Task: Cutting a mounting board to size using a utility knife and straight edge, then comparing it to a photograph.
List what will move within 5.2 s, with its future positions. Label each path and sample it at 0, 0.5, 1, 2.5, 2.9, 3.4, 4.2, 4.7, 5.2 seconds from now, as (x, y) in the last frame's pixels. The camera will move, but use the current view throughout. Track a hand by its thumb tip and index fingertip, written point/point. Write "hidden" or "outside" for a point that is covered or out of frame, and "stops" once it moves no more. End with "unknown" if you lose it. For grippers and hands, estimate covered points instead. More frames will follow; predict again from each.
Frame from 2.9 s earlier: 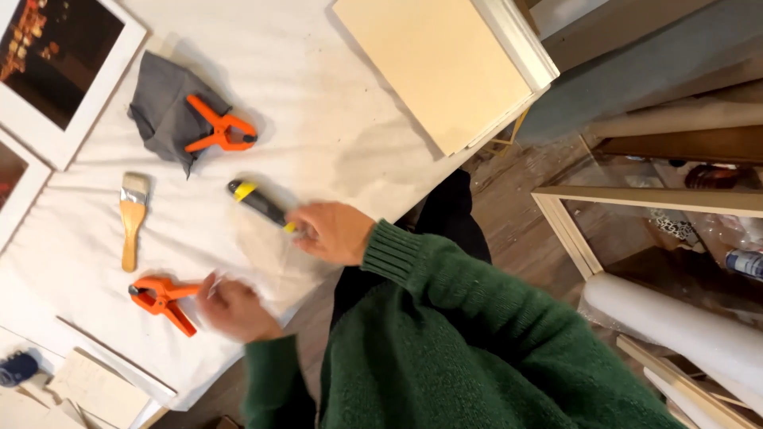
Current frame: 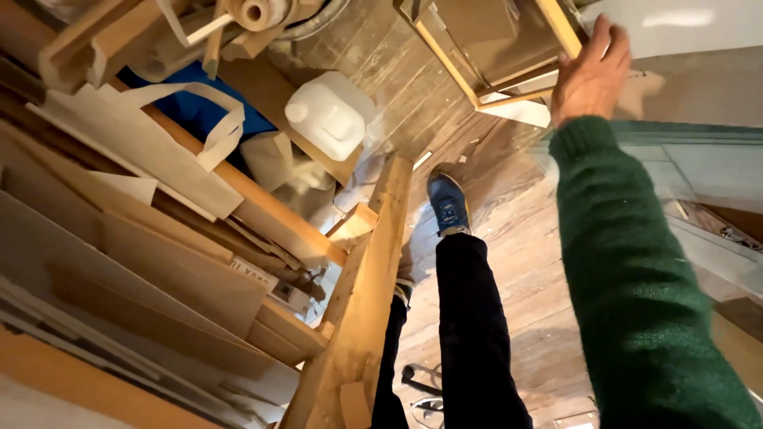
aluminium straight edge: hidden hidden (327, 247) outside stops
cream paper sheets: (404, 192) (404, 192) (404, 192) (404, 192) (477, 125) (444, 144) outside outside outside
right hand: (576, 64)/(605, 19) (554, 144)/(568, 135) (518, 402)/(549, 331) outside/(437, 417) (552, 367)/(577, 306) (496, 372)/(509, 317) unknown

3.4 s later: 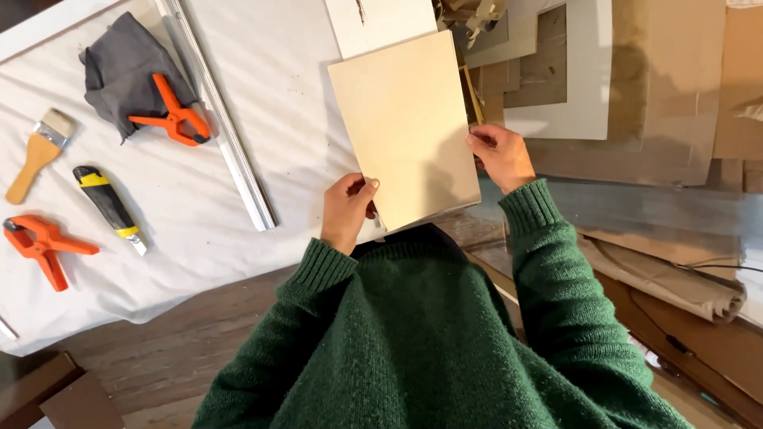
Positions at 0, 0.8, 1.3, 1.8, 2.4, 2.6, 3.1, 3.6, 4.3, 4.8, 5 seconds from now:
cream paper sheets: (404, 129) (558, 153) (568, 218) (565, 223) (566, 237) (556, 250) (548, 267) (568, 278) (587, 285) stops
left hand: (375, 181)/(377, 181) (479, 252)/(487, 239) (478, 271)/(488, 267) (411, 174)/(425, 160) (373, 145)/(392, 141) (371, 144)/(391, 139) (362, 144)/(388, 138) (366, 141)/(380, 133) (490, 221)/(483, 221) (506, 225)/(496, 216) (515, 217)/(502, 218)
right hand: (470, 138)/(470, 132) (532, 144)/(512, 132) (587, 137)/(559, 172) (593, 141)/(567, 179) (604, 166)/(579, 196) (600, 185)/(577, 208) (588, 211)/(569, 231) (608, 220)/(590, 244) (623, 227)/(598, 259) stops

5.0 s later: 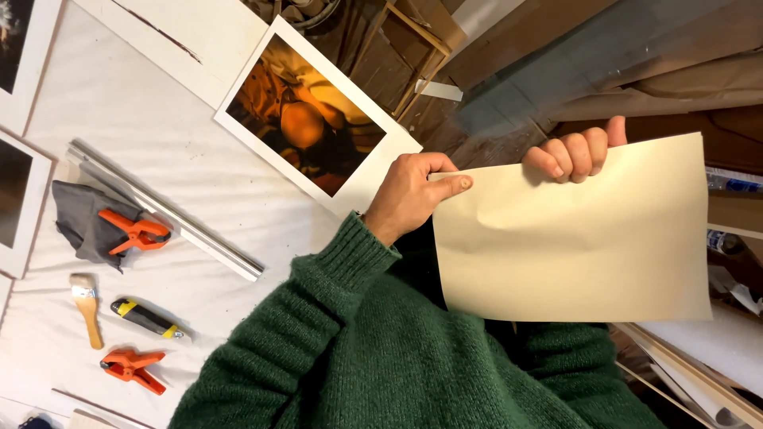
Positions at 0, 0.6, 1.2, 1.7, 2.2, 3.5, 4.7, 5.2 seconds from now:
cream paper sheets: (575, 235) (586, 236) (582, 242) (562, 230) (368, 187) (335, 248) (330, 243) (332, 262)
left hand: (471, 181)/(463, 185) (474, 186)/(468, 182) (481, 182)/(472, 187) (452, 194)/(465, 179) (270, 239)/(274, 220) (270, 309)/(266, 295) (258, 311)/(251, 301) (250, 323)/(237, 308)
right hand: (615, 118)/(597, 177) (642, 116)/(620, 177) (634, 122)/(612, 186) (615, 112)/(591, 178) (432, 131)/(415, 126) (306, 229)/(284, 214) (364, 259)/(339, 253) (247, 293)/(225, 264)

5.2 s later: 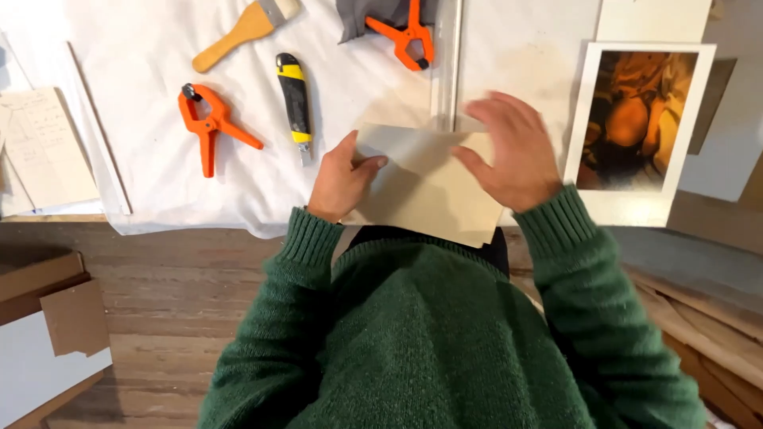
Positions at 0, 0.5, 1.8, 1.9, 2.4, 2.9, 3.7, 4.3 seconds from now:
cream paper sheets: (427, 185) (415, 187) (382, 159) (374, 161) (418, 173) stops
orange-toned portrait photograph with white border: (635, 127) (635, 127) (635, 127) (635, 127) (635, 127) (635, 127) (681, 130) outside
left hand: (382, 161)/(381, 137) (365, 150)/(360, 139) (326, 191)/(318, 169) (311, 190)/(297, 167) (578, 50)/(602, 15) (601, 6)/outside (625, 58)/(631, 62) (717, 77)/(726, 81)
right hand: (465, 142)/(480, 102) (462, 166)/(484, 166) (478, 194)/(482, 196) (486, 214)/(482, 219) (581, 235)/(579, 227) (603, 218)/(611, 208) (751, 228)/(731, 197) outside

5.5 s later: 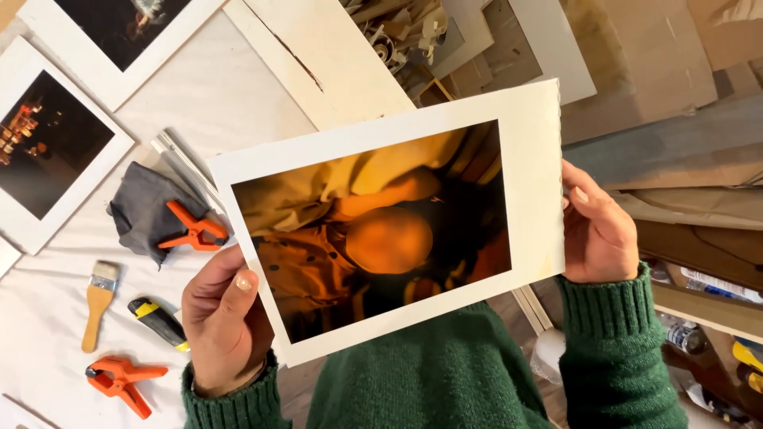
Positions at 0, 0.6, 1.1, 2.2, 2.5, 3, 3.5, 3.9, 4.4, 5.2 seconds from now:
cream paper sheets: (321, 301) (321, 301) (280, 323) (212, 366) (133, 393) (211, 335) (249, 315) (266, 298) (338, 265) (341, 225)
orange-toned portrait photograph with white border: (387, 224) (405, 221) (394, 237) (396, 202) (356, 237) (360, 234) (351, 237) (313, 261) stops
left hand: (246, 278)/(250, 246) (297, 285)/(306, 270) (238, 361)/(203, 372) outside/(168, 427) outside (183, 400)/(175, 391) (205, 372)/(199, 361) (221, 352)/(215, 342) (281, 301)/(275, 280) (296, 190)/(294, 167)
right hand: (582, 189)/(542, 160) (516, 186)/(501, 160) (522, 167)/(503, 140) (501, 158)/(484, 136) (443, 186)/(430, 170) (445, 184)/(433, 171) (441, 192)/(435, 183) (434, 204)/(430, 194) (395, 254)/(390, 231) (412, 281)/(406, 284)

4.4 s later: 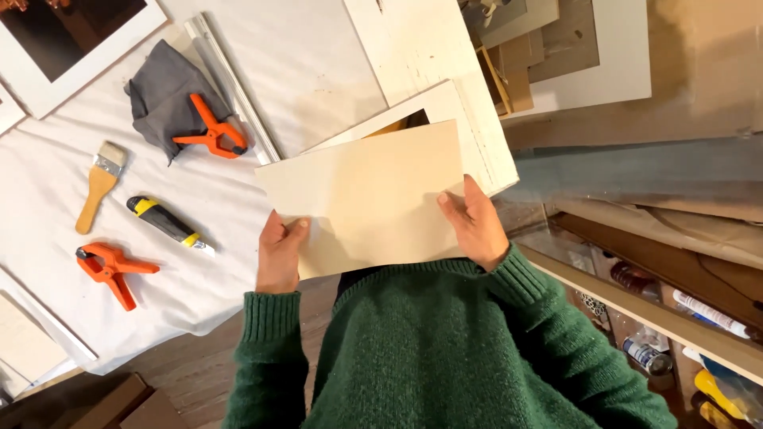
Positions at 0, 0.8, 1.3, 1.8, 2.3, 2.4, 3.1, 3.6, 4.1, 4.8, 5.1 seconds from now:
cream paper sheets: (370, 200) (387, 157) (390, 156) (392, 153) (391, 154) (391, 153) (388, 147) stops
left hand: (305, 221)/(301, 200) (353, 105)/(355, 80) (358, 102)/(365, 76) (354, 101)/(363, 73) (354, 100)/(365, 72) (355, 100)/(367, 71) (352, 89)/(364, 59) (350, 85)/(362, 55) (349, 84)/(360, 55) (342, 78)/(348, 54) (338, 76)/(344, 54)
right hand: (441, 198)/(439, 175) (435, 235)/(427, 238) (429, 232)/(420, 233) (444, 223)/(437, 225) (449, 219)/(443, 222) (449, 220)/(443, 222) (445, 219)/(441, 223) (445, 217)/(439, 221) (443, 216)/(439, 222) (489, 216)/(481, 223) (489, 212)/(483, 217)

